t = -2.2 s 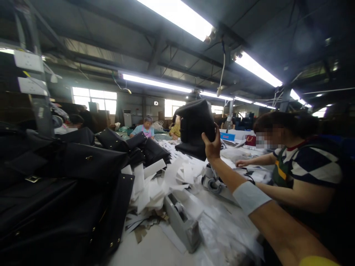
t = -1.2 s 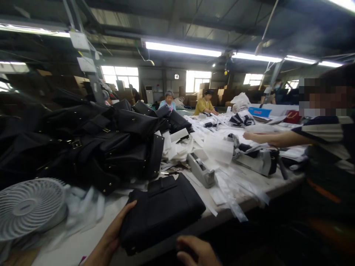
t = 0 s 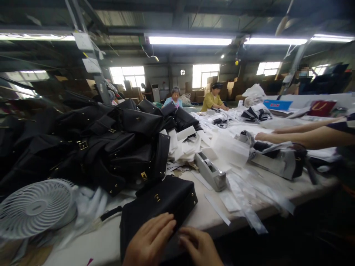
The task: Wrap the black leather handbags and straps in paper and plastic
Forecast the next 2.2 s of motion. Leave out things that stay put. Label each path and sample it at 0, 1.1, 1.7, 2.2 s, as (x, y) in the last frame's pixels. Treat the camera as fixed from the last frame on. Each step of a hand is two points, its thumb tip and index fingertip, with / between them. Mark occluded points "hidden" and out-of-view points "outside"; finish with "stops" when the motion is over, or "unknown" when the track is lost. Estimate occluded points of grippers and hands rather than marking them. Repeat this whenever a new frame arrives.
black leather handbag with gold clasp: (158, 211) (158, 207) (162, 222) (162, 220)
left hand: (164, 237)/(172, 223) (146, 229)/(159, 215) unknown
right hand: (180, 237)/(176, 230) (183, 209)/(171, 203) (192, 226)/(175, 217) (172, 225)/(165, 208)

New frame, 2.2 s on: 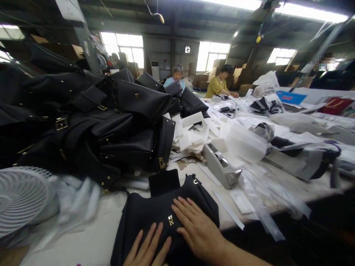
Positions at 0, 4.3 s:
white translucent wrapping paper sheet: (246, 144) (169, 211)
left hand: (162, 253)/(170, 238) (160, 261)/(166, 230)
right hand: (179, 228)/(171, 208) (161, 238)/(157, 205)

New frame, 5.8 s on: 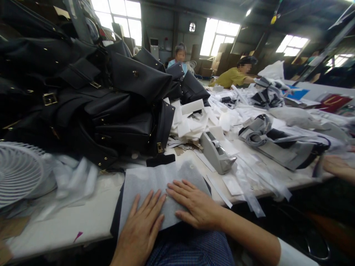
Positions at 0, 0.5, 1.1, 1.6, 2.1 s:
right hand: (178, 217)/(167, 191) (178, 218)/(168, 199) (177, 216)/(167, 198) (176, 214)/(167, 201) (175, 213)/(165, 197)

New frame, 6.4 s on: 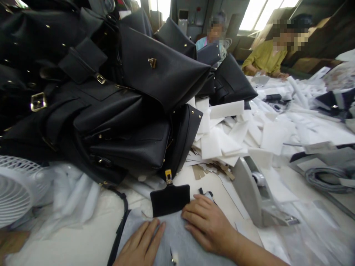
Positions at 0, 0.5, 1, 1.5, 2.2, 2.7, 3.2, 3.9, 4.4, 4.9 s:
black leather handbag with gold clasp: (171, 240) (172, 262) outside (167, 265) outside (167, 204) outside outside outside (166, 265)
white translucent wrapping paper sheet: (172, 243) (174, 265) outside outside (173, 264) hidden hidden outside stops
left hand: (159, 256)/(163, 229) outside/(168, 239) outside/(173, 257) outside/(174, 256) outside/(172, 256) unknown
right hand: (189, 226)/(182, 219) outside/(169, 251) outside/(172, 256) outside (178, 235)/(173, 223) (170, 190)/(170, 182) (178, 255)/(167, 258) outside outside/(167, 263) outside/(169, 263)

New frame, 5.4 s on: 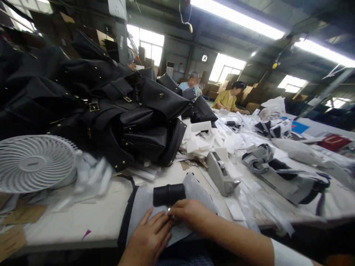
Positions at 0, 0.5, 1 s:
right hand: (175, 218)/(170, 217) (172, 219)/(173, 216) (184, 219)/(179, 198)

